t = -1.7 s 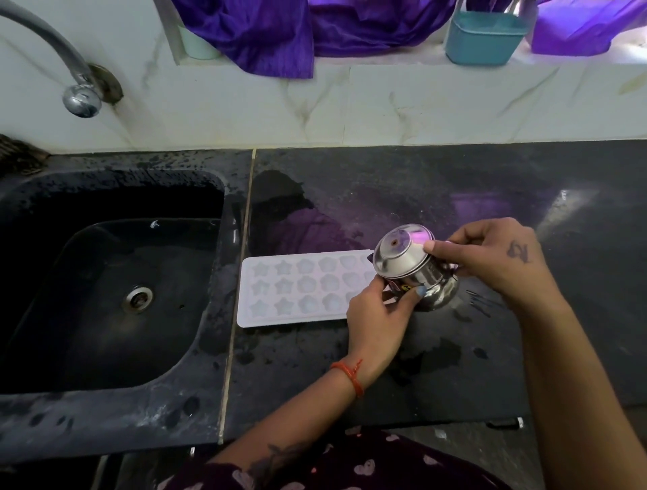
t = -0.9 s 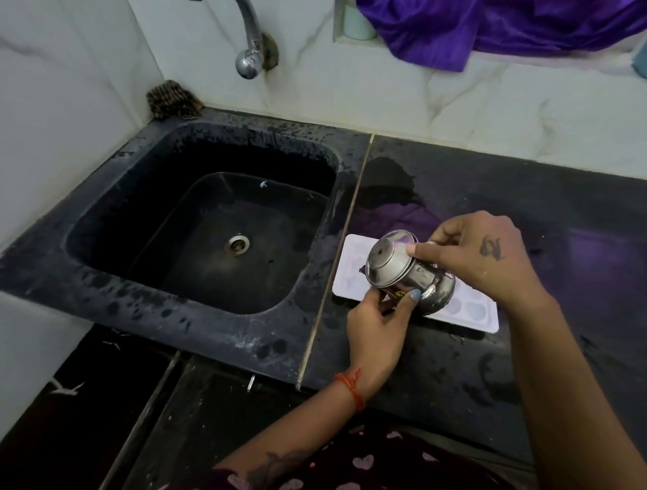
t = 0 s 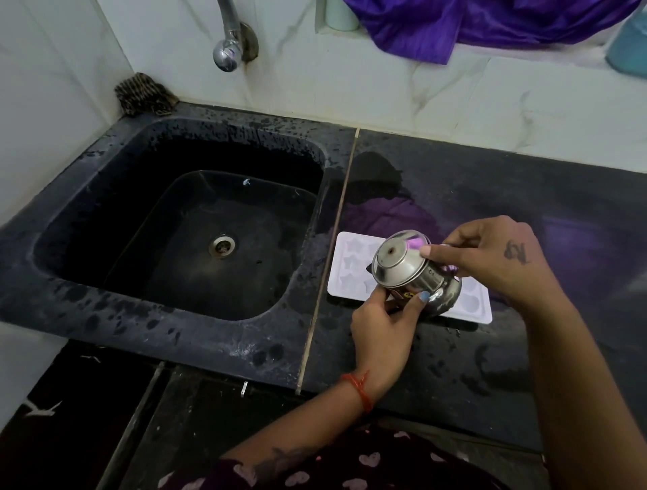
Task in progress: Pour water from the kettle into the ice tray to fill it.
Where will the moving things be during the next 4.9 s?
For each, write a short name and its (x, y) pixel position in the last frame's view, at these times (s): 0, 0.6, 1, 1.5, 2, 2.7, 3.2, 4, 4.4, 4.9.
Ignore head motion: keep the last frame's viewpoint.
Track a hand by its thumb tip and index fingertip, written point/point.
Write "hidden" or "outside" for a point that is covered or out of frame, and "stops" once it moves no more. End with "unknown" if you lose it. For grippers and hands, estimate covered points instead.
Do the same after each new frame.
small steel kettle: (416, 274) (431, 287) (437, 289) (450, 285) (466, 289) (472, 287) (492, 299) (503, 299) (515, 303) (529, 311)
left hand: (424, 292)/(412, 288) (438, 303)/(425, 298) (446, 306)/(436, 303) (460, 303)/(445, 297) (471, 306)/(461, 301) (478, 305)/(464, 300) (496, 316)/(483, 308) (509, 318)/(497, 315) (521, 321)/(505, 313) (530, 328)/(524, 324)
right hand: (417, 244)/(435, 258) (425, 250)/(451, 266) (428, 248)/(453, 265) (458, 255)/(474, 269) (463, 253)/(485, 268) (480, 256)/(497, 270) (495, 261)/(517, 278) (504, 262)/(528, 279) (525, 268)/(547, 289) (526, 267)/(551, 286)

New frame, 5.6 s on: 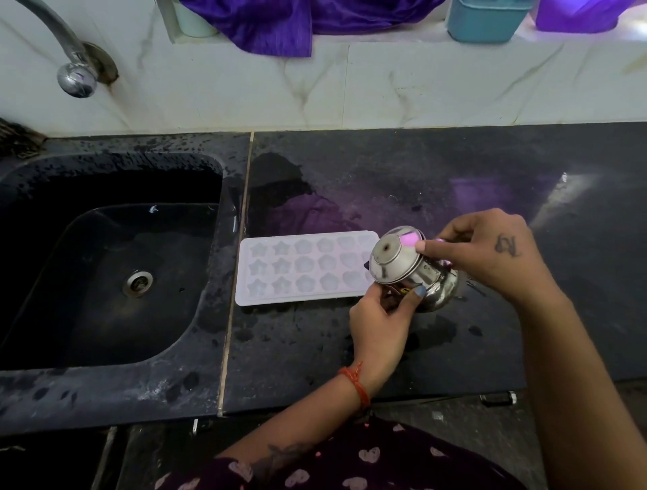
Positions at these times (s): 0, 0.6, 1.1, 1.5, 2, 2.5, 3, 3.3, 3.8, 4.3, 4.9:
small steel kettle: (412, 269) (436, 273) (438, 273) (435, 269) (440, 269) (429, 262) (385, 226) (344, 197) (290, 171) (278, 174) (277, 178)
left hand: (420, 286)/(407, 281) (447, 292)/(436, 289) (439, 292)/(436, 286) (449, 288)/(436, 286) (451, 288)/(441, 288) (437, 280)/(424, 277) (394, 245)/(379, 235) (353, 214)/(333, 198) (301, 184)/(278, 162) (283, 186)/(262, 164) (271, 206)/(247, 192)
right hand: (411, 239)/(433, 252) (421, 235)/(448, 250) (423, 233)/(448, 245) (427, 235)/(454, 248) (427, 233)/(453, 246) (432, 231)/(451, 244) (398, 200)/(409, 210) (361, 173)/(368, 183) (310, 158)/(314, 164) (296, 164)/(297, 166) (320, 191)/(333, 180)

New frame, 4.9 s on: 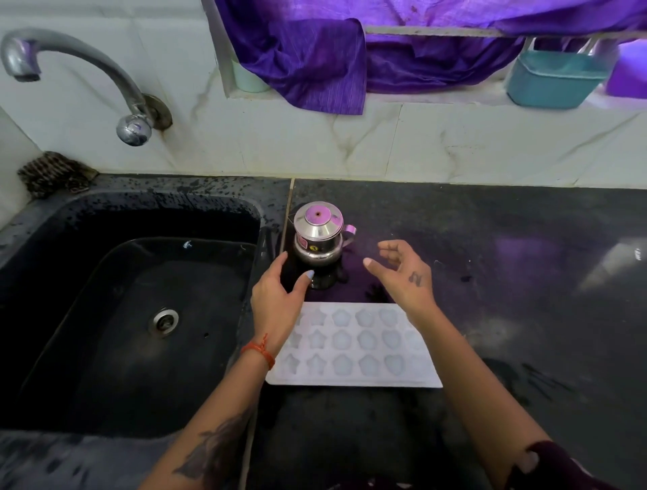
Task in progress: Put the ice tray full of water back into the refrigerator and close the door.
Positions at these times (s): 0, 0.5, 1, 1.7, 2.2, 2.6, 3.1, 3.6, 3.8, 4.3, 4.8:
white ice tray: (354, 343) (355, 342) (353, 345) (276, 360) (209, 389) (176, 457) outside outside outside hidden hidden
left hand: (311, 271)/(287, 251) (282, 327)/(262, 314) (275, 346)/(276, 332) (186, 375)/(192, 360) (101, 439)/(110, 417) outside outside unknown
right hand: (365, 258)/(378, 246) (411, 332)/(432, 311) (425, 354)/(420, 328) (352, 359)/(349, 323) (293, 366)/(288, 324) (265, 399)/(244, 355) outside/(150, 476) outside outside unknown

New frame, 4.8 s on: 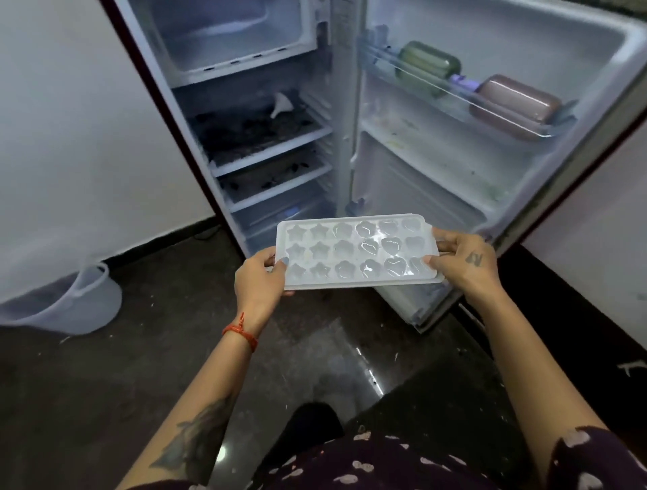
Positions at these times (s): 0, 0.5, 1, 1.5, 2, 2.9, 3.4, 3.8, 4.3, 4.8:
white ice tray: (357, 252) (304, 210) (282, 165) (279, 117) (270, 86) (244, 39) (238, 37) stops
left hand: (283, 258)/(285, 247) (239, 223)/(235, 216) (226, 176)/(221, 172) (224, 132)/(223, 132) (216, 96)/(213, 97) (196, 53)/(200, 53) (190, 54)/(196, 51) (192, 53)/(197, 46) (200, 43)/(190, 46) (242, 50)/(224, 42)
right hand: (424, 261)/(420, 235) (361, 205)/(355, 183) (334, 161)/(330, 143) (328, 108)/(321, 92) (315, 76)/(314, 64) (281, 25)/(282, 17) (278, 24)/(280, 22) (275, 27)/(274, 27) (273, 21)/(273, 31) (276, 31)/(279, 38)

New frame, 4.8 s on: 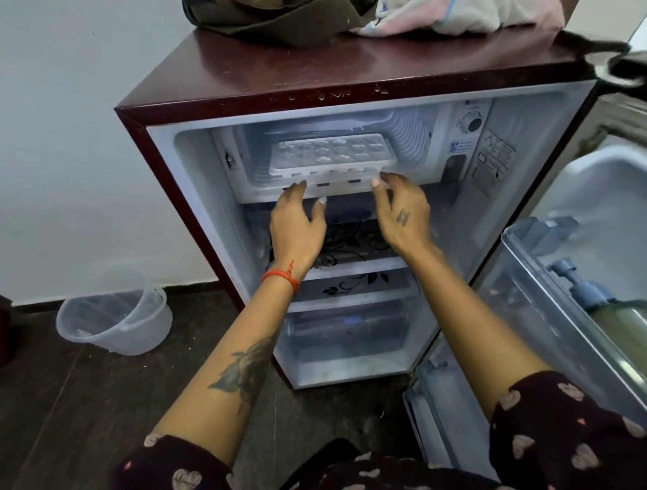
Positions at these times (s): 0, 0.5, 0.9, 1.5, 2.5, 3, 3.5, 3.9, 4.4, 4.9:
maroon refrigerator door: (571, 323) (571, 323) (571, 323) (571, 323) (571, 323) (554, 363) (492, 346) (420, 319) (393, 274) (395, 245)
left hand: (319, 197)/(301, 178) (327, 292)/(310, 264) (322, 423)/(306, 374) outside unknown
right hand: (376, 178)/(380, 178) (355, 289)/(363, 268) (350, 420)/(362, 376) outside unknown

